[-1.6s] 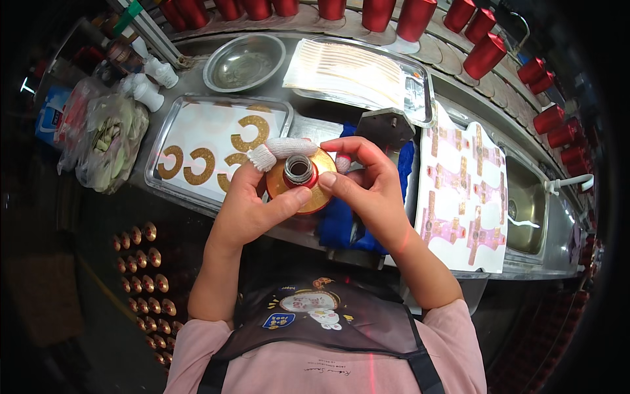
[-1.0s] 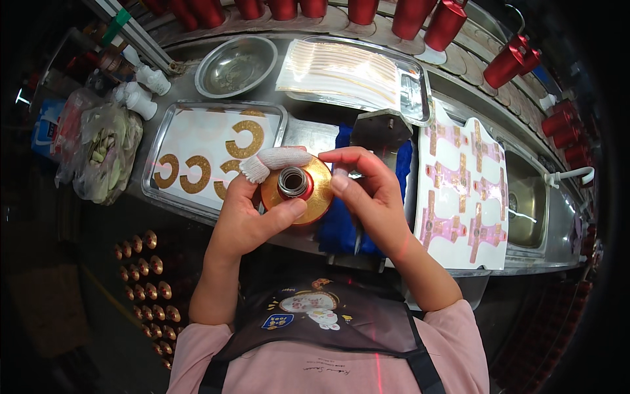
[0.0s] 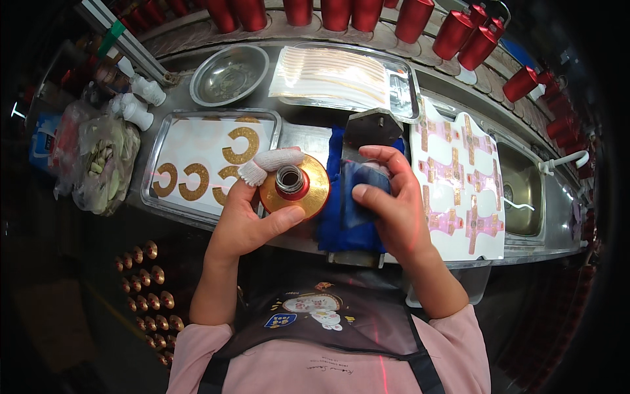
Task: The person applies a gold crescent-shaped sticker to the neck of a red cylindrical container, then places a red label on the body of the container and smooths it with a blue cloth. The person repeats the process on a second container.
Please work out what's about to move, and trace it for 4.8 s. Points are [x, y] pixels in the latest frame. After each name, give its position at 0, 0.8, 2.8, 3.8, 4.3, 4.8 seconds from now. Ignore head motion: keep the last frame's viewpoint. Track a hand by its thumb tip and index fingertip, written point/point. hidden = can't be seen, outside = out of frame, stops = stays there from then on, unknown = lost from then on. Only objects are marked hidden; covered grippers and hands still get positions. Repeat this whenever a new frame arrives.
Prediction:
red bottle with gold shoulder: [293, 187] [296, 189] [305, 180] [305, 185] [309, 184] [300, 188]
dark blue rubber scraper: [364, 192] [354, 170] [331, 202] [331, 213] [326, 215] [336, 225]
left hand: [301, 210]/[296, 154] [307, 209]/[300, 152] [320, 210]/[295, 145] [337, 206]/[284, 154] [331, 203]/[290, 157] [334, 204]/[275, 164]
right hand: [356, 189]/[361, 153] [343, 163]/[350, 145] [330, 204]/[319, 199] [325, 215]/[315, 208] [322, 223]/[305, 213] [330, 234]/[310, 232]

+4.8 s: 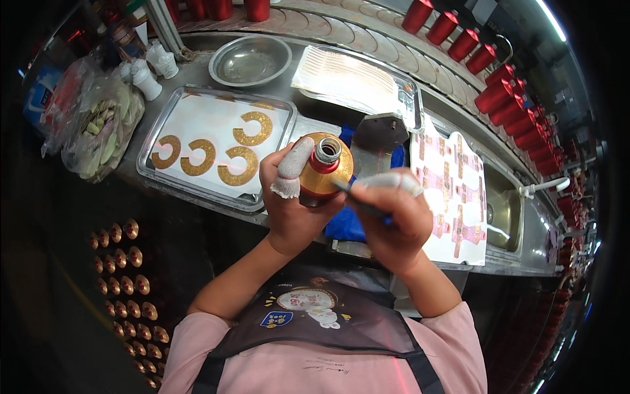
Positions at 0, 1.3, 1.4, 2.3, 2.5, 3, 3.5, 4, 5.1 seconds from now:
red bottle with gold shoulder: [322, 171] [322, 160] [319, 157] [322, 165] [322, 172] [321, 169] [318, 166] [314, 160] [378, 182]
dark blue rubber scraper: [362, 203] [377, 153] [376, 151] [370, 159] [367, 144] [335, 115] [360, 126] [356, 191] hidden
left hand: [348, 193]/[305, 144] [338, 201]/[318, 158] [339, 200]/[326, 162] [333, 197]/[309, 136] [326, 218]/[319, 138] [321, 222]/[303, 129] [332, 208]/[317, 147] [338, 187]/[313, 148] [393, 176]/[364, 136]
right hand: [351, 214]/[342, 205] [364, 147]/[371, 136] [364, 142]/[370, 131] [357, 151]/[362, 139] [358, 140]/[361, 129] [323, 130]/[319, 116] [345, 134]/[345, 116] [337, 193]/[338, 186] [380, 230]/[389, 193]

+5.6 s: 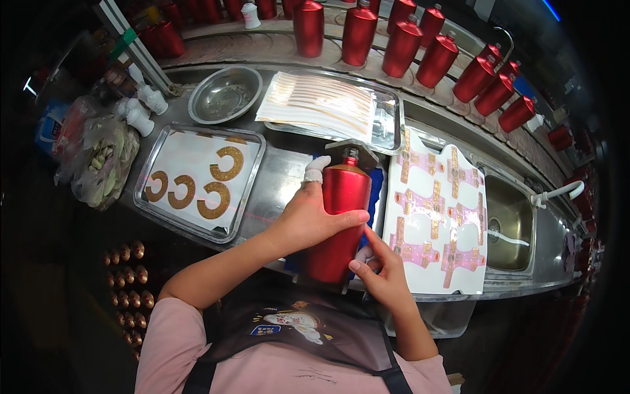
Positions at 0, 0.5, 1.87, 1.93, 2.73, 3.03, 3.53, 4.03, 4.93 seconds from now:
red bottle with gold shoulder: [338, 219] [342, 217] [342, 217] [342, 217] [349, 215] [350, 215] stops
thin gold decal strip: hidden hidden [340, 265] [339, 264] [351, 264] [355, 266] [351, 264] [355, 267] [350, 263]
left hand: [358, 211]/[321, 161] [271, 101]/[255, 94] [314, 260]/[308, 230] [314, 261]/[306, 227] [333, 257]/[312, 199] [338, 260]/[314, 202] [326, 252]/[313, 201] [335, 260]/[315, 203] [334, 272]/[326, 226]
right hand: [350, 263]/[367, 223] [377, 245]/[388, 212] [360, 269]/[364, 271] [360, 268]/[363, 271] [381, 267]/[383, 274] [381, 268]/[383, 275] [378, 267]/[381, 275] [379, 268]/[382, 276] [375, 267]/[378, 272]

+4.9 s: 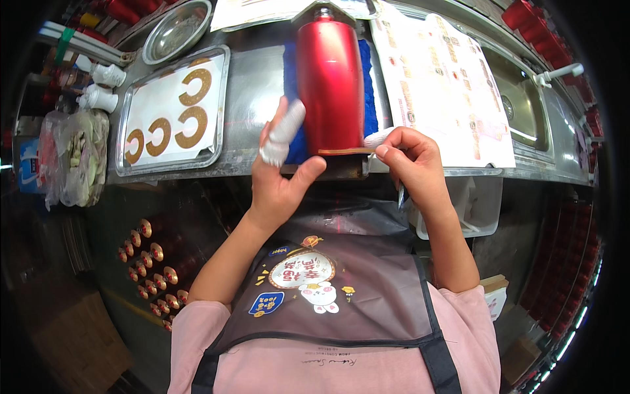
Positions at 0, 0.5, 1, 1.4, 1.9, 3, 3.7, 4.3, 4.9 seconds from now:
left hand: [326, 161]/[301, 108] [317, 177]/[322, 151] [320, 171]/[333, 146] [347, 151]/[364, 131] [317, 177]/[311, 141] [338, 156]/[332, 109] [322, 169]/[333, 144] [340, 153]/[333, 106] [326, 171]/[339, 148]

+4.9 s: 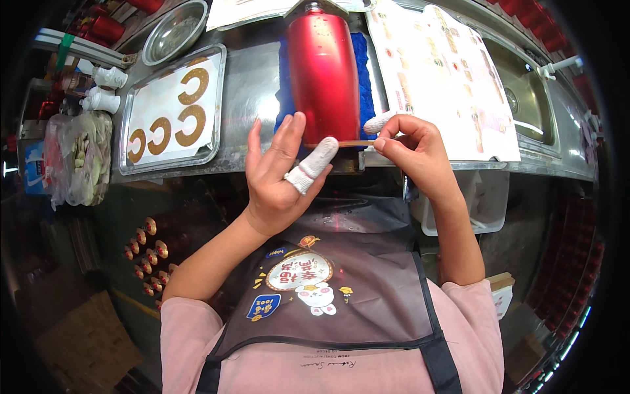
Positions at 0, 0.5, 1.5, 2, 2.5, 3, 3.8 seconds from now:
dark blue rubber scraper: [407, 189] [399, 190] [400, 189] [408, 195] [403, 189] [403, 203] [408, 191]
thin gold decal strip: [349, 143] [334, 145] [344, 144] [341, 146] [334, 146] [337, 148] [345, 145]
left hand: [319, 168]/[330, 144] [331, 152]/[316, 102] [338, 143]/[342, 105] [313, 174]/[309, 144] [333, 160]/[352, 138] [313, 169]/[299, 131] [313, 167]/[319, 144]
right hand: [377, 142]/[382, 145] [364, 146]/[371, 149] [366, 144]/[370, 147] [378, 146]/[383, 151] [372, 143]/[376, 146] [371, 153]/[376, 155] [380, 142]/[384, 147]

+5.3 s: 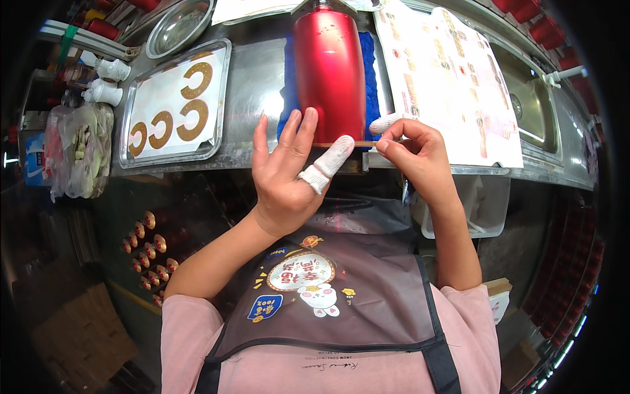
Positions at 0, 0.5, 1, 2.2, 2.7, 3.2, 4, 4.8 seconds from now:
dark blue rubber scraper: [405, 191] [401, 195] [389, 197] [398, 191] [395, 187] [359, 205] [377, 199] [346, 194]
thin gold decal strip: [357, 144] [339, 146] [334, 145] [347, 145] [337, 144] [324, 147] stops
left hand: [325, 162]/[347, 141] [325, 157]/[305, 112] [313, 170]/[309, 141] [320, 167]/[328, 141] [338, 153]/[357, 128] [314, 169]/[306, 136] [330, 153]/[350, 127] [314, 171]/[310, 142]
right hand: [378, 143]/[382, 146] [370, 150]/[376, 151] [361, 148]/[370, 131] [371, 142]/[377, 122] [367, 142]/[375, 121] [335, 153]/[362, 124] [360, 148]/[363, 115] [335, 145]/[352, 114]

